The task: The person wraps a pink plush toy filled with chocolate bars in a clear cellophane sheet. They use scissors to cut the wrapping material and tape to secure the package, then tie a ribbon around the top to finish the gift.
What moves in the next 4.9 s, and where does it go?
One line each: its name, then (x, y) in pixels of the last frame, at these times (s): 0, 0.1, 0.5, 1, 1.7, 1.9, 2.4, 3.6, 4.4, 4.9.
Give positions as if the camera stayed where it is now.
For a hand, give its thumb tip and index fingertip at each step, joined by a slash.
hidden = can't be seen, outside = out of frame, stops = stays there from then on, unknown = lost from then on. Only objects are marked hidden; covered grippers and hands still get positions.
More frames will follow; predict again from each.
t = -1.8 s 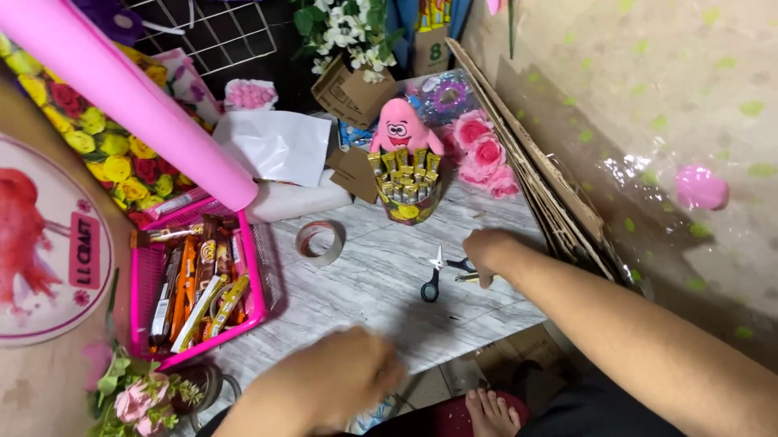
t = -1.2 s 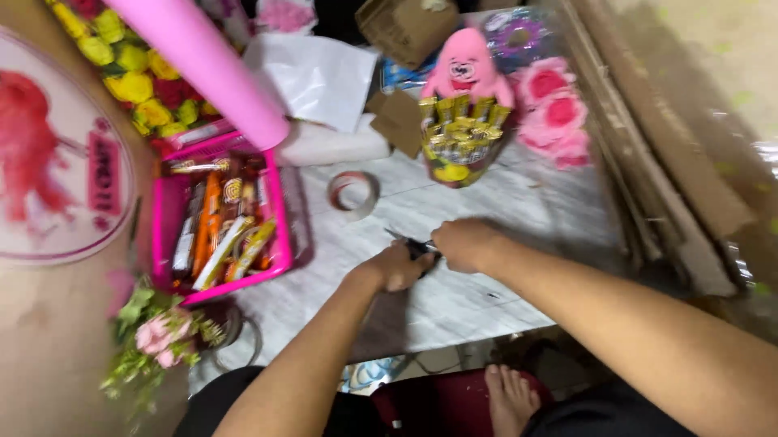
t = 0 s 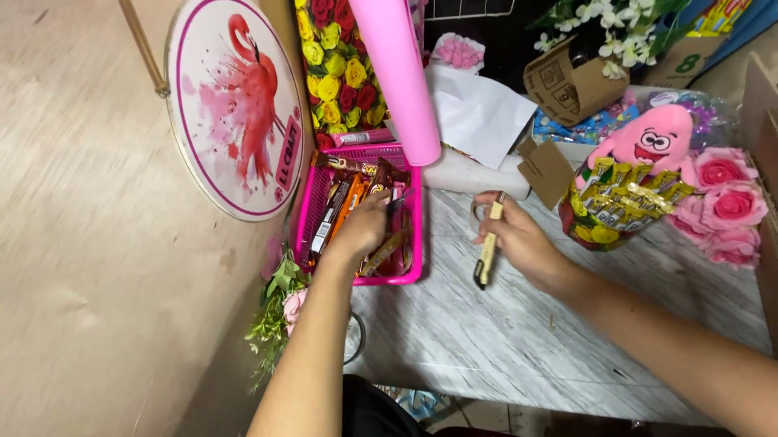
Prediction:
small black-handled scissors: (391, 212) (388, 213) (378, 214) (368, 215) hidden hidden hidden hidden hidden hidden
cream utility knife: (489, 242) (467, 235) (398, 240) stops
thin whitish tape roll: hidden hidden hidden hidden (384, 246) (378, 230) (393, 231) (397, 240) stops
left hand: (383, 212)/(395, 198) (370, 209)/(372, 205) (378, 228)/(363, 208) (365, 248)/(362, 233) (386, 217)/(378, 220) (389, 204)/(381, 201) (404, 217)/(396, 211) outside outside outside
right hand: (487, 226)/(478, 201) (466, 210)/(471, 192) (397, 185)/(431, 170) (478, 246)/(494, 229) (532, 259)/(546, 236) (534, 262)/(549, 245) (531, 245)/(547, 227) (706, 234)/(714, 226) outside outside

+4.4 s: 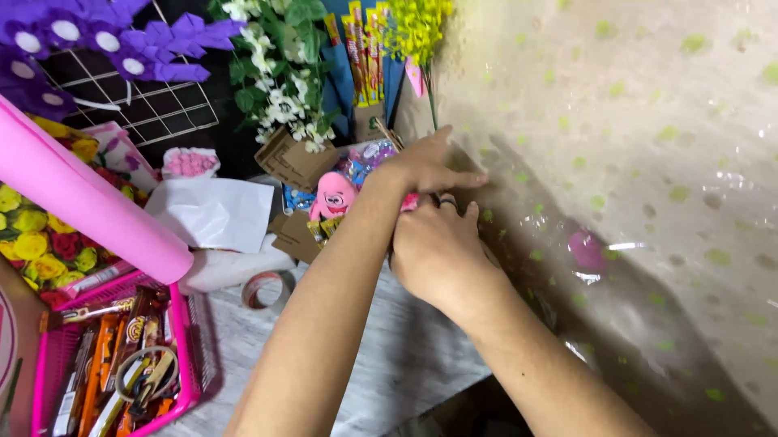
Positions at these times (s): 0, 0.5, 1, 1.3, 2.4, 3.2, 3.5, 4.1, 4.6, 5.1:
clear cellophane sheet with green prints: (614, 200) (566, 156) (353, 136) (272, 162) (315, 157) (362, 226) (396, 237) (359, 264) (329, 277) (328, 279)
left hand: (493, 186)/(454, 133) (414, 32)/(418, 43) (101, 55)/(85, 57) (13, 77)/outside outside (17, 327)/outside (40, 342)/(26, 340) (36, 369)/(32, 359) (77, 357)/(73, 359) (182, 266)/(175, 235)
right hand: (412, 244)/(414, 219) (371, 239)/(395, 229) (313, 284)/(337, 256) (300, 289)/(313, 271) (306, 310)/(321, 272) outside/(216, 399) (255, 383)/(270, 341) (421, 149)/(444, 193) (488, 220)/(527, 192) (461, 223)/(479, 205)

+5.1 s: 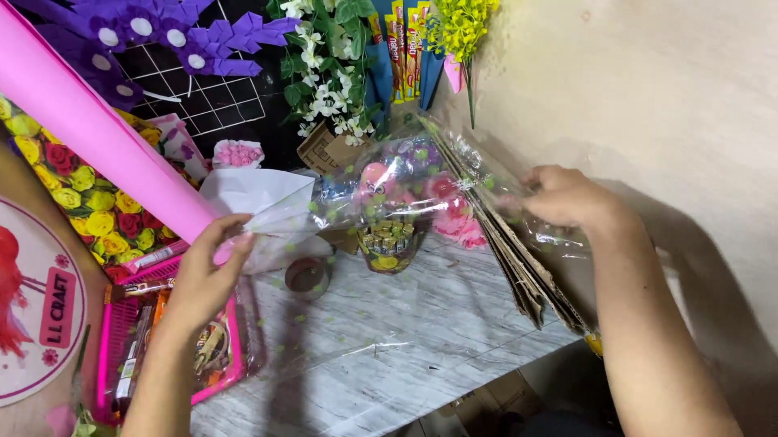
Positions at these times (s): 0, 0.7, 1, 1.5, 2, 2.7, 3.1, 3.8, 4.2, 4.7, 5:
clear cellophane sheet with green prints: (395, 249) (327, 208) (317, 234) (292, 274) (289, 284) (287, 284) (282, 295) (278, 297) (283, 295) (282, 296) (293, 285)
left hand: (253, 241)/(244, 216) (271, 222)/(190, 166) (278, 228)/(225, 180) (208, 261)/(238, 248) (191, 279)/(217, 272) (395, 303)/(358, 331) (371, 274)/(348, 250) (362, 302)/(336, 318) (363, 296)/(343, 292) (372, 285)/(372, 263) (377, 314)/(348, 291)
right hand: (508, 209)/(522, 194) (391, 108)/(423, 40) (369, 172)/(391, 106) (408, 153)/(431, 106) (409, 159)/(432, 111) (386, 169)/(404, 123) (379, 182)/(397, 132) (372, 194)/(388, 137) (378, 192)/(395, 132) (385, 186)/(398, 132) (400, 173)/(412, 126)

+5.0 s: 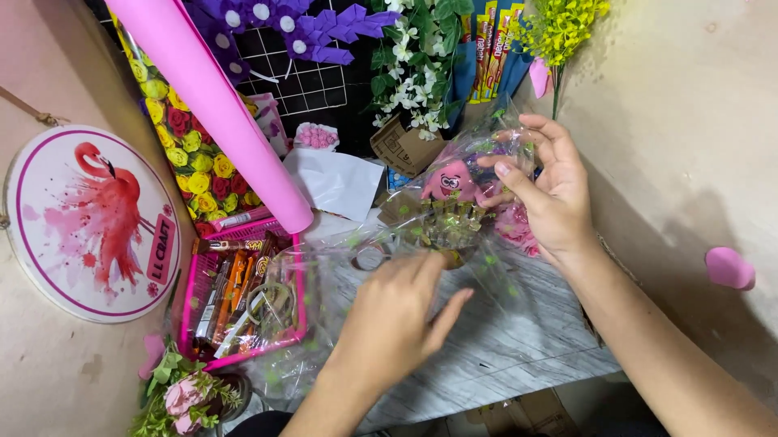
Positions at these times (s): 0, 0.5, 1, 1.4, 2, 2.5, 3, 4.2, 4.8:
clear cellophane sheet with green prints: (383, 261) (405, 265) (415, 252) (427, 259) (437, 267) (370, 223) (340, 216) (379, 276) (410, 265)
left hand: (477, 295)/(444, 272) (296, 244)/(385, 236) (410, 222)/(412, 218) (389, 220)/(387, 166) (437, 193)/(436, 200) (282, 153)/(278, 176) (237, 160)/(236, 184) (228, 195)/(238, 179) (300, 210)/(294, 179)
right hand: (502, 168)/(522, 124) (523, 149)/(544, 111) (513, 146)/(526, 97) (519, 151)/(531, 88) (511, 164)/(504, 110) (475, 184)/(463, 178) (439, 246)/(427, 221) (485, 194)/(479, 199) (486, 186)/(475, 143)

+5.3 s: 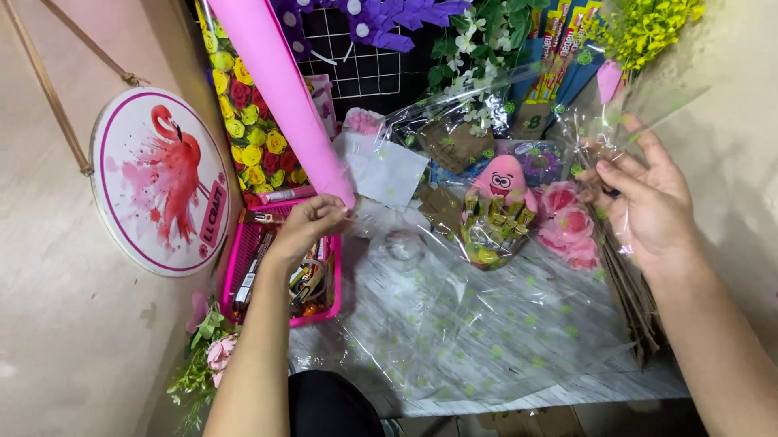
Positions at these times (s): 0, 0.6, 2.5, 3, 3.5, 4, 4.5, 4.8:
clear cellophane sheet with green prints: (474, 249) (484, 240) (471, 231) (479, 237) (473, 276) (470, 280) (474, 284) (477, 283)
left hand: (344, 215)/(348, 211) (347, 248)/(337, 237) (277, 238)/(275, 233) (291, 261)/(261, 240) (485, 233)/(481, 169) (479, 233)/(474, 229) (480, 240)/(474, 240) (480, 242)/(470, 243)
right hand: (600, 170)/(622, 120) (638, 158)/(687, 114) (663, 149)/(659, 143) (676, 160)/(669, 142) (511, 227)/(518, 158) (499, 228)/(493, 186) (495, 229)/(490, 223) (498, 232)/(491, 228)

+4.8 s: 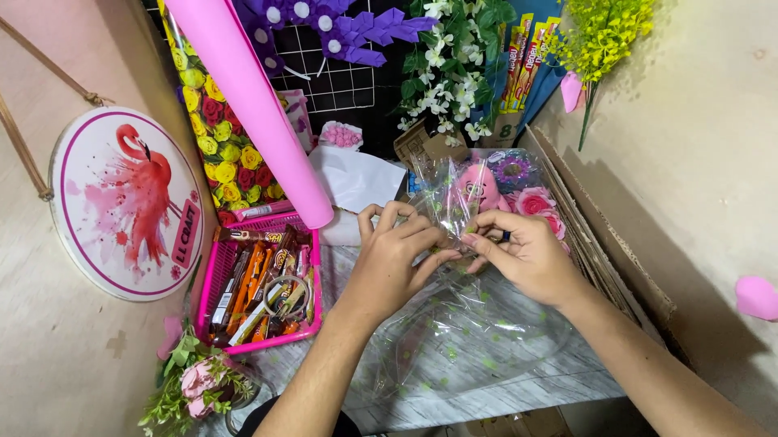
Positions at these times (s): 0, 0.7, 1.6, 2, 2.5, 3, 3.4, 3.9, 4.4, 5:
clear cellophane sheet with green prints: (456, 291) (454, 296) (438, 300) (422, 294) (389, 229) (352, 200) (383, 277) (392, 326) (385, 338) (391, 295)
left hand: (453, 252)/(444, 254) (453, 252)/(438, 255) (430, 241)/(425, 242) (398, 203)/(393, 205) (251, 157)/(239, 159) (229, 211)/(224, 210) (315, 238)/(224, 198) (268, 323)/(253, 277) (305, 330)/(275, 313) (224, 296)/(222, 295)
right hand: (471, 241)/(464, 238) (470, 242)/(463, 239) (535, 218)/(538, 196) (491, 268)/(489, 243) (517, 226)/(520, 217) (513, 197)/(541, 203) (490, 379)/(457, 366) (470, 330)/(488, 273) (456, 314)/(460, 319) (555, 236)/(544, 242)

